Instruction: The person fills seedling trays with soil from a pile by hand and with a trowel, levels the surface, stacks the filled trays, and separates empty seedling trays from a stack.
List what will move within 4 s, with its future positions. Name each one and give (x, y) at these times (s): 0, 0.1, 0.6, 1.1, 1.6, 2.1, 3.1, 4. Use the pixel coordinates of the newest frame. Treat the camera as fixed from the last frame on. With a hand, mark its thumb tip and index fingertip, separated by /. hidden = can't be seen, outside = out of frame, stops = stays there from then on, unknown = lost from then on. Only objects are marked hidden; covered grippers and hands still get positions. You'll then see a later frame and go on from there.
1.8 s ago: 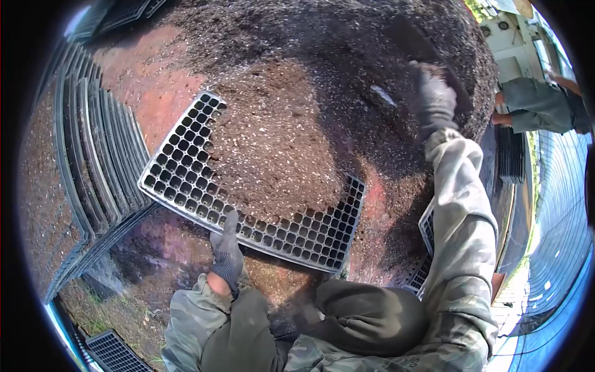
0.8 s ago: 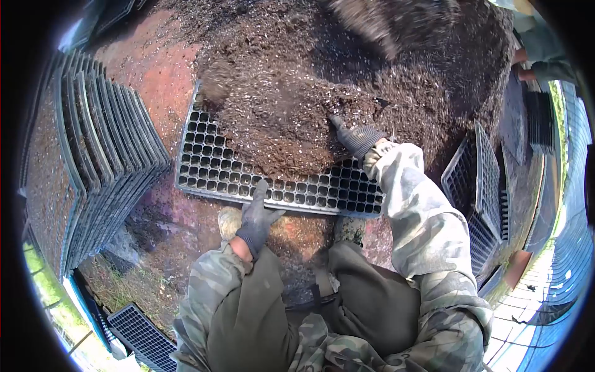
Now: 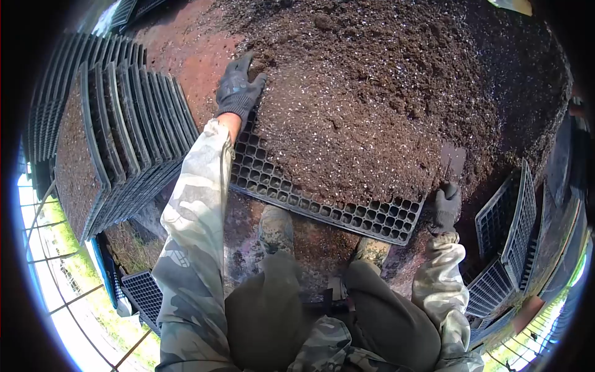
left hand: (260, 74)/(245, 53) (262, 70)/(254, 51) (242, 43)/(232, 50) (225, 43)/(218, 38) (239, 49)/(237, 35) (212, 49)/(205, 41) (215, 39)/(211, 39) (258, 145)/(254, 125)

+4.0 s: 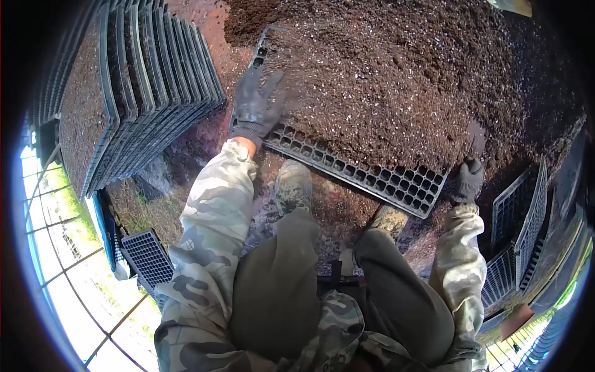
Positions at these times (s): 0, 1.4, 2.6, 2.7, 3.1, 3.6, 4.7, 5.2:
left hand: (287, 93)/(285, 72) (271, 118)/(258, 90) (280, 133)/(278, 118) (266, 123)/(256, 103) (375, 190)/(390, 165) (424, 204)/(439, 187) (347, 165)/(356, 145) (271, 99)/(255, 81)

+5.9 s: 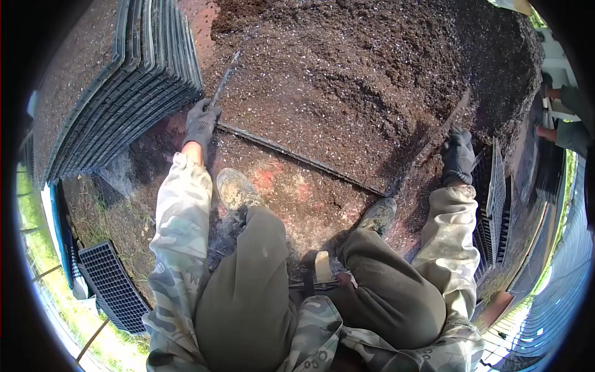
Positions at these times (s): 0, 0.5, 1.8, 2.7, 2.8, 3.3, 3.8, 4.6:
flat metal trowel: (439, 139) (228, 123) (307, 151) (215, 139) (241, 122) (426, 178) (415, 193) (416, 188)
left hand: (218, 110)/(209, 104) (225, 165)/(221, 159) (218, 167)/(216, 158) (218, 183)/(216, 173) (219, 180)/(216, 168) (214, 171)/(210, 153) (245, 83)/(238, 75) (415, 130)/(404, 120)
right hand: (454, 131)/(454, 129) (237, 113)/(240, 115) (316, 138)/(313, 139) (225, 138)/(229, 137) (252, 118)/(255, 122) (430, 179)/(428, 177) (420, 193)/(423, 195) (419, 195)/(425, 192)

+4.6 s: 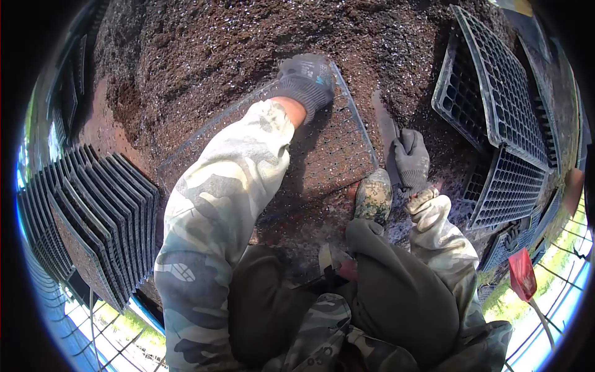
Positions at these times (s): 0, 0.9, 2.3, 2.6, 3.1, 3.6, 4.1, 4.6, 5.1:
black plastic seedling tray: (284, 149) (284, 149) (249, 163) (128, 157) (74, 267) (83, 255) stops
flat metal trowel: (389, 138) (406, 151) stops
black plastic seedling tray: (507, 88) (507, 88) (507, 88) (507, 88) (507, 88) (507, 88) (507, 88) (507, 88) (519, 104)
left hand: (328, 80)/(310, 77) (271, 220)/(261, 197) (186, 268)/(180, 261) (117, 311)/(114, 302) (108, 333)/(102, 325) (111, 319)/(107, 311) (111, 312)/(118, 311) (117, 305)/(116, 302) (105, 261)/(95, 244)
right hand: (398, 143)/(407, 132) (321, 205)/(329, 163) (413, 173)/(402, 154) (493, 97)/(432, 34) (61, 272)/(54, 260) (75, 267)/(77, 245) (76, 258)/(80, 235) (73, 216)/(79, 184) (533, 133)/(515, 130)

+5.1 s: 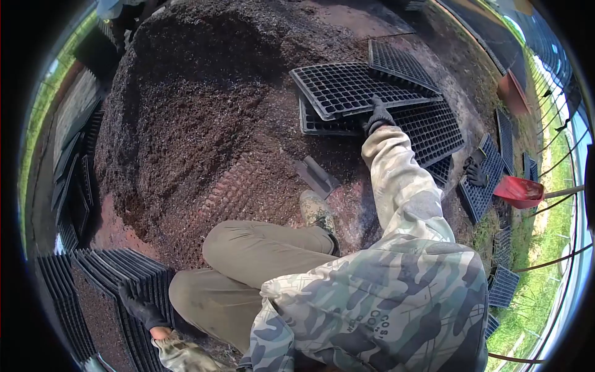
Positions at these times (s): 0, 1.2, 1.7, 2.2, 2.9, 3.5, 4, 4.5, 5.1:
flat metal trowel: (316, 175) (316, 175) (315, 174) (315, 173) (293, 151) (230, 170) (215, 142) (209, 154) (236, 168)
black plastic seedling tray: (363, 88) (105, 132) (196, 107) (152, 205) (213, 229) (215, 230) (222, 228) (225, 224) (233, 220)
left hand: (130, 293)/(122, 284) (179, 186)/(164, 171) (184, 149)/(162, 132) (138, 236)/(138, 233) (197, 261)/(199, 254) (213, 257)/(215, 254) (225, 264)/(224, 259) (224, 253)/(238, 256) (170, 218)/(164, 220)
right hand: (375, 94)/(373, 105) (123, 180)/(113, 198) (235, 127)/(208, 154) (314, 183)/(320, 165) (288, 146)/(293, 144) (228, 172)/(233, 167) (233, 156)/(231, 145) (208, 160)/(202, 150) (237, 181)/(226, 178)

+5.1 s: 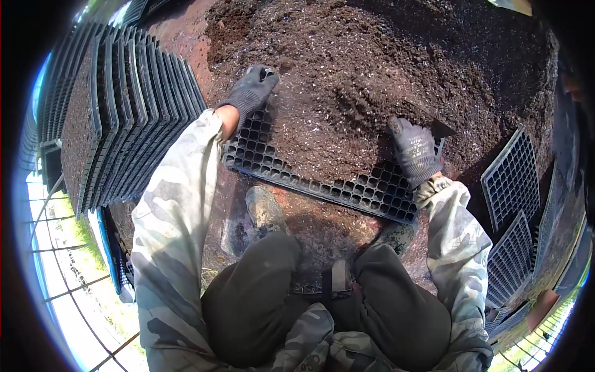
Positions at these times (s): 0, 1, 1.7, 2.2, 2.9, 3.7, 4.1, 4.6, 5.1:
flat metal trowel: (416, 128) (452, 190) stops
left hand: (278, 80)/(264, 72) (401, 171)/(413, 136) (346, 162)/(355, 146) (370, 136)/(362, 125) (290, 107)/(294, 89) (338, 151)/(339, 131) (314, 98)/(316, 83) (314, 154)/(305, 125) (262, 81)/(254, 66)
right hand: (400, 138)/(393, 121) (450, 197)/(454, 204) (450, 196)/(455, 203) stops

